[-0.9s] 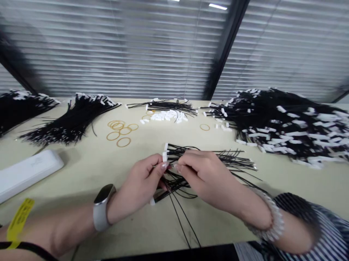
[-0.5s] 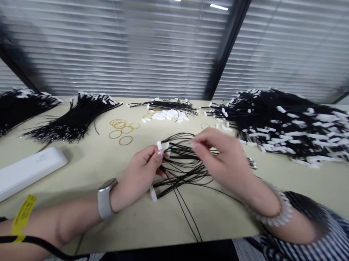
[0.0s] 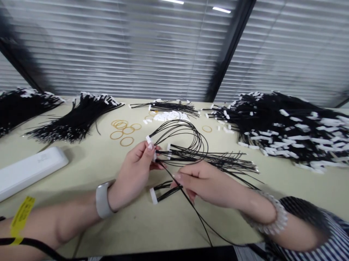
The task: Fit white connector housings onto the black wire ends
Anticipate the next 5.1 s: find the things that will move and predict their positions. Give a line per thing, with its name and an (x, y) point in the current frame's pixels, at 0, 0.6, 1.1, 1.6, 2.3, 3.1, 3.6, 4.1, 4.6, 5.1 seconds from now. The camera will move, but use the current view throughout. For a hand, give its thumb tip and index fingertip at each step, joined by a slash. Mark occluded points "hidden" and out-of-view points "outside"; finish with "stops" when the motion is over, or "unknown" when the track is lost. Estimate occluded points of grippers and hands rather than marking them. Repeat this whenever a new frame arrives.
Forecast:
black wire harness with white connectors: (179, 141) (180, 141) (174, 138) (179, 146) (181, 147) (183, 150) (180, 156) (180, 159) (177, 170) (181, 147)
left hand: (155, 144)/(159, 152) (155, 145)/(159, 153) (154, 142)/(157, 149) (162, 148)/(165, 156) (164, 147)/(165, 157) (167, 151)/(168, 160) (169, 156)/(170, 166) (171, 157)/(170, 169) (174, 159)/(171, 170) (161, 145)/(164, 156)
right hand: (173, 177)/(178, 194) (184, 174)/(190, 187) (265, 123)/(257, 106) (190, 159)/(183, 165) (202, 150)/(198, 155) (202, 155)/(196, 161) (195, 164)/(182, 165) (191, 164)/(186, 171) (185, 166)/(182, 173) (208, 165)/(202, 171)

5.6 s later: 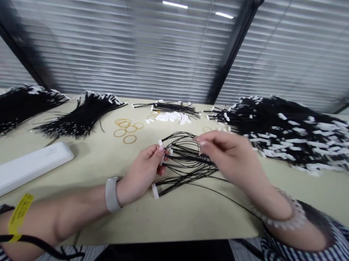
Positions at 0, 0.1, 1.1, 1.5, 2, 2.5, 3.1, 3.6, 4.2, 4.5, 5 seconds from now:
black wire harness with white connectors: (183, 149) (181, 149) (181, 156) (181, 157) (180, 170) (180, 172) (179, 174) (184, 179) (184, 185) (181, 189) (179, 187)
left hand: (166, 146)/(168, 157) (168, 147)/(169, 157) (172, 152)/(171, 163) (172, 155)/(169, 166) (174, 157)/(172, 170) (176, 159)/(172, 172) (176, 160)/(172, 172) (176, 155)/(175, 168) (177, 160)/(174, 174) stops
right hand: (201, 142)/(197, 141) (190, 153)/(189, 158) (189, 154)/(191, 162) (189, 156)/(192, 166) (186, 159)/(186, 167) (184, 162)/(183, 169) (183, 162)/(183, 170) (186, 164)/(184, 169) (184, 165)/(184, 173) (184, 166)/(183, 177) (188, 169)/(183, 180)

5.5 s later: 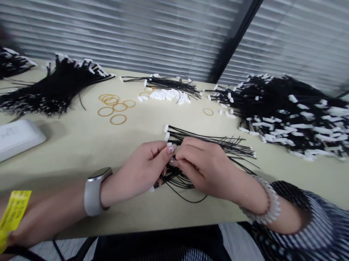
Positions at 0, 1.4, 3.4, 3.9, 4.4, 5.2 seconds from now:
black wire harness with white connectors: (176, 176) (180, 178) outside hidden hidden hidden
right hand: (180, 158)/(183, 168) (184, 158)/(179, 168) outside (307, 92)/(308, 89) unknown

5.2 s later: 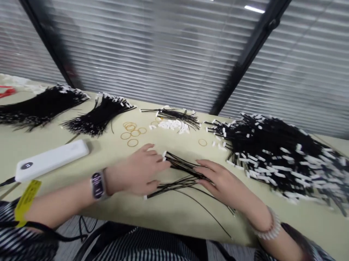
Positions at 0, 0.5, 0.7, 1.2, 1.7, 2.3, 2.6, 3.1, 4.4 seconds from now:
black wire bundle with white connector: (183, 183) (180, 183) (181, 180) (189, 171) (181, 177) (196, 174) (192, 178) (189, 179) (174, 175)
small white connector housing: hidden hidden hidden hidden (151, 126) (172, 131) (179, 151) (168, 166) (167, 172)
left hand: (162, 181)/(168, 170) (149, 185)/(151, 189) (153, 172)/(154, 175) (158, 155)/(159, 154) (155, 168)/(168, 168) (171, 163)/(173, 165) (170, 168)/(171, 166) (169, 172)/(169, 174) (166, 173)/(171, 175)
right hand: (201, 181)/(194, 171) (190, 198)/(185, 174) (190, 188)/(183, 183) (217, 186)/(211, 176) (151, 127)/(155, 126) (168, 136)/(172, 134) (174, 155)/(174, 151) (167, 165)/(168, 163) (173, 171)/(176, 177)

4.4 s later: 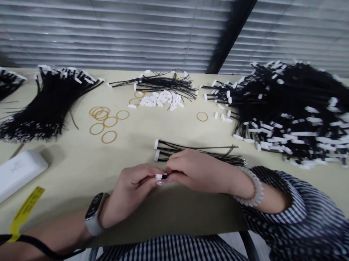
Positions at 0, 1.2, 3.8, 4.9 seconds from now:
black wire bundle with white connector: (170, 176) (184, 174) hidden (181, 187)
right hand: (167, 177)/(173, 181) (184, 164)/(184, 171) unknown

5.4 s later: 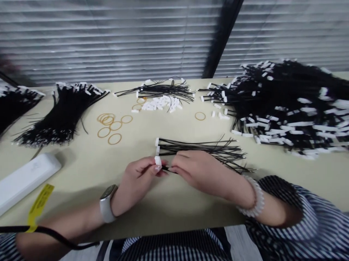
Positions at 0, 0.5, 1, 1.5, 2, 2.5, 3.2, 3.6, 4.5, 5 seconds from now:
black wire bundle with white connector: (173, 170) (193, 166) (187, 170) (183, 174) (180, 177) (182, 183) (174, 171) (175, 171) (188, 172) (181, 175)
small white connector housing: (158, 161) (157, 153) (157, 154) (160, 157) (161, 160) (163, 163) (157, 157) (160, 157) (161, 158) (165, 161)
left hand: (160, 164)/(166, 165) (161, 159)/(163, 166) (163, 158)/(165, 164) (165, 163)/(166, 171) (166, 166)/(167, 174) (168, 171)/(166, 181) (164, 161)/(163, 170) (166, 163)/(165, 172) (168, 163)/(168, 170) (167, 168)/(167, 176)
right hand: (175, 168)/(177, 172) (211, 132)/(207, 136) (202, 135)/(197, 127) (179, 152)/(174, 155) (178, 155)/(173, 159) (179, 167)/(175, 168) (180, 170)/(182, 175) (176, 166)/(181, 171) (190, 153)/(185, 145) (180, 162)/(179, 166)

